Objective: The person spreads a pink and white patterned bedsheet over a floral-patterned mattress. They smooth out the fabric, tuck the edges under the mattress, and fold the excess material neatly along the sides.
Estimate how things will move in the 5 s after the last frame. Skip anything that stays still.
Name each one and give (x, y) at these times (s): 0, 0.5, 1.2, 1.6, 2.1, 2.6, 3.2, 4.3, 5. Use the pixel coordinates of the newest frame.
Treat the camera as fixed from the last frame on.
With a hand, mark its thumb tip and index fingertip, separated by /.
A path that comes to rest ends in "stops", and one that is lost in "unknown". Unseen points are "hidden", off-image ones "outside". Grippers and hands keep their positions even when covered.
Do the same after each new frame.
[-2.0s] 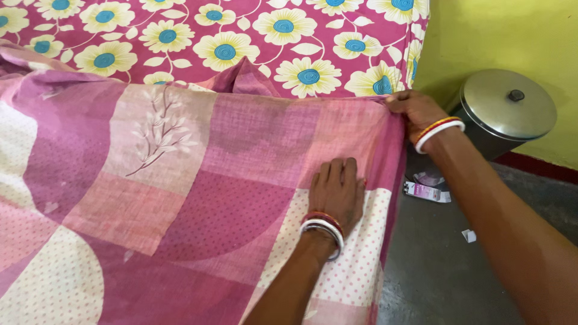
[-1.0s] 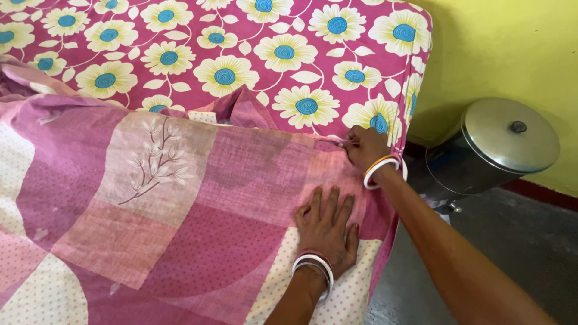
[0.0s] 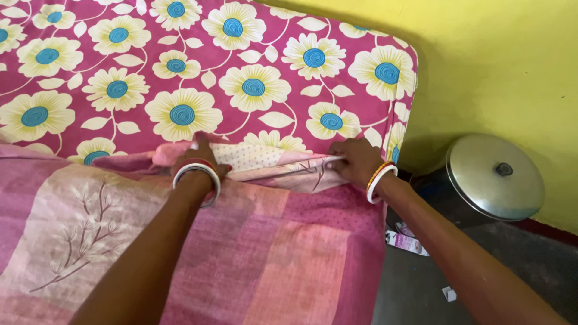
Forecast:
pink and white patchwork bedsheet: (208, 244) (185, 186) (221, 174) (223, 165) (284, 141) (242, 87) (280, 110) (302, 99) (306, 72)
left hand: (226, 166)/(203, 137) (339, 62)/(320, 7) (351, 138)/(341, 112) (349, 137)/(338, 115) (293, 71)/(279, 59) outside (419, 57)/(414, 37) (315, 46)/(311, 21) outside
right hand: (331, 166)/(333, 156) (398, 125)/(405, 120) (373, 128)/(392, 115) (377, 125)/(391, 114) (361, 98)/(369, 91) (416, 69)/(414, 60) (431, 109)/(431, 105) (438, 41)/(440, 26) (468, 40)/(458, 28)

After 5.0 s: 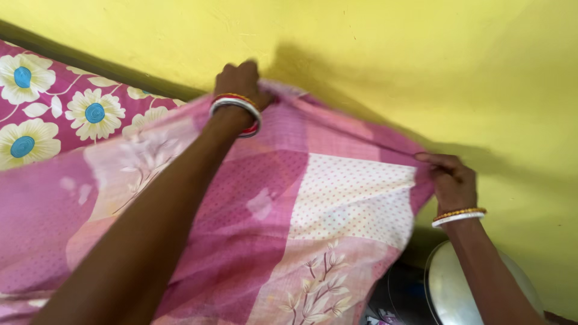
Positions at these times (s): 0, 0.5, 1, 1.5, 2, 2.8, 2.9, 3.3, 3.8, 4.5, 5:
pink and white patchwork bedsheet: (230, 217) (186, 222) (150, 230) (152, 234) (130, 218) (50, 186) (39, 182) (14, 186) (2, 178) (15, 186) (40, 221)
left hand: (278, 97)/(253, 79) (313, 151)/(293, 120) (285, 125)/(285, 125) (144, 162)/(107, 124) (138, 151)/(124, 138) (147, 84)/(145, 86) (111, 82)/(109, 78) (110, 107)/(88, 88) (56, 78)/(50, 70) (126, 141)/(102, 118) (153, 175)/(130, 154)
right hand: (435, 173)/(423, 158) (401, 178)/(407, 164) (317, 162)/(323, 149) (322, 157)/(329, 149) (191, 118)/(193, 110) (193, 112)/(198, 109) (187, 109)/(189, 101) (115, 111)/(117, 92) (114, 110)/(117, 90) (112, 111)/(112, 89) (177, 174)/(175, 147)

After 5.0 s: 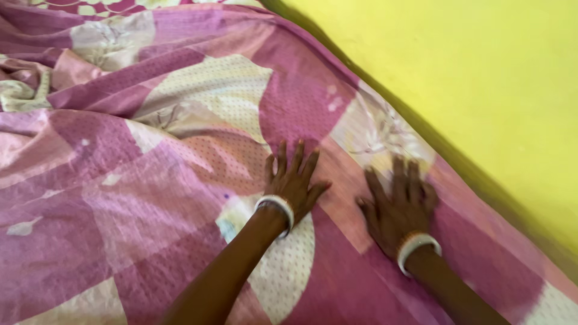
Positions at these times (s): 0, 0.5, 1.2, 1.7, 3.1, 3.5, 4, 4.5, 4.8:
pink and white patchwork bedsheet: (221, 176) (233, 228) (254, 295) outside outside outside outside outside outside
left hand: (328, 182)/(315, 147) (320, 220)/(315, 185) outside/(363, 297) outside/(362, 300) outside outside outside outside outside
right hand: (360, 199)/(369, 168) (392, 267)/(410, 232) outside outside outside outside outside outside outside

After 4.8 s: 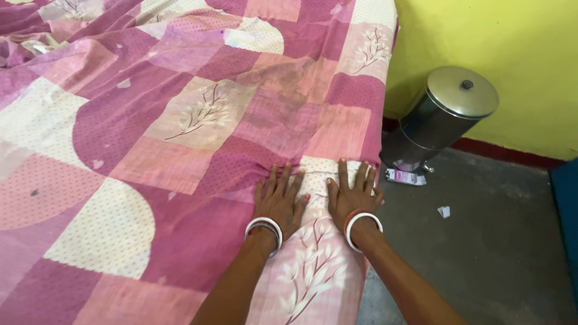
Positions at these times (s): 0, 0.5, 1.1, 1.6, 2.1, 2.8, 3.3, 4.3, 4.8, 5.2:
pink and white patchwork bedsheet: (194, 153) (170, 178) (155, 200) (138, 237) (109, 287) outside outside outside outside outside
left hand: (306, 199)/(300, 170) (299, 236)/(297, 204) (288, 274)/(283, 233) (275, 310)/(269, 266) outside outside outside outside outside outside
right hand: (329, 183)/(343, 159) (326, 229)/(346, 206) (300, 270)/(314, 240) (299, 292)/(321, 259) outside outside outside outside outside outside

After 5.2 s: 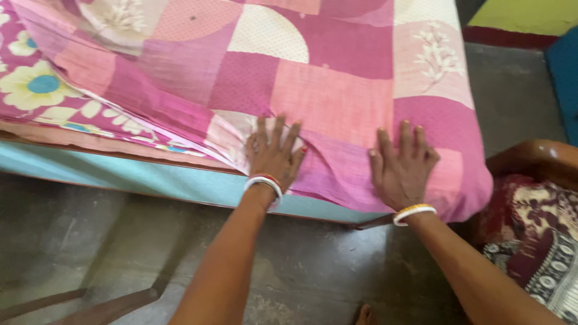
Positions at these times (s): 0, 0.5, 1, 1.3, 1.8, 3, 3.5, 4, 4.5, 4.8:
pink and white patchwork bedsheet: (271, 81) (274, 87) (268, 94) (256, 98) (225, 81) (188, 67) (154, 55) (134, 30) (130, 21) outside
left hand: (302, 150)/(297, 122) (302, 152)/(296, 122) (252, 178)/(259, 128) (194, 163)/(193, 144) (169, 170)/(164, 160) (51, 91)/(59, 101) (17, 84)/outside (52, 82)/(36, 65) (55, 83)/(39, 66) (52, 54)/(38, 49)
right hand: (373, 154)/(383, 131) (371, 153)/(379, 130) (330, 164)/(332, 145) (240, 182)/(237, 167) (209, 175)/(209, 164) (175, 111)/(184, 98) (140, 102)/(151, 87) (130, 100)/(140, 85) (131, 102)/(142, 85) (117, 75)/(134, 70)

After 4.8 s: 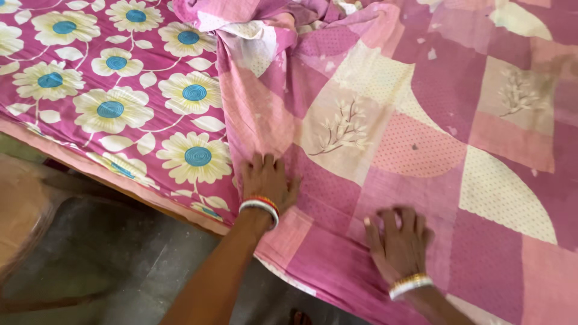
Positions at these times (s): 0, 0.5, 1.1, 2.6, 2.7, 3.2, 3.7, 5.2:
pink and white patchwork bedsheet: (406, 149) (360, 105) (362, 70) (323, 31) (325, 29) (323, 30) (323, 30) (317, 33)
left hand: (299, 176)/(280, 161) (283, 132)/(274, 109) (286, 130)/(276, 111) (266, 79)/(260, 63) (267, 79)/(260, 63) (267, 78)/(260, 62) (268, 78)/(260, 63) (265, 71)/(257, 59)
right hand: (367, 220)/(376, 212) (306, 139)/(317, 119) (306, 130)/(317, 116) (294, 91)/(306, 77) stops

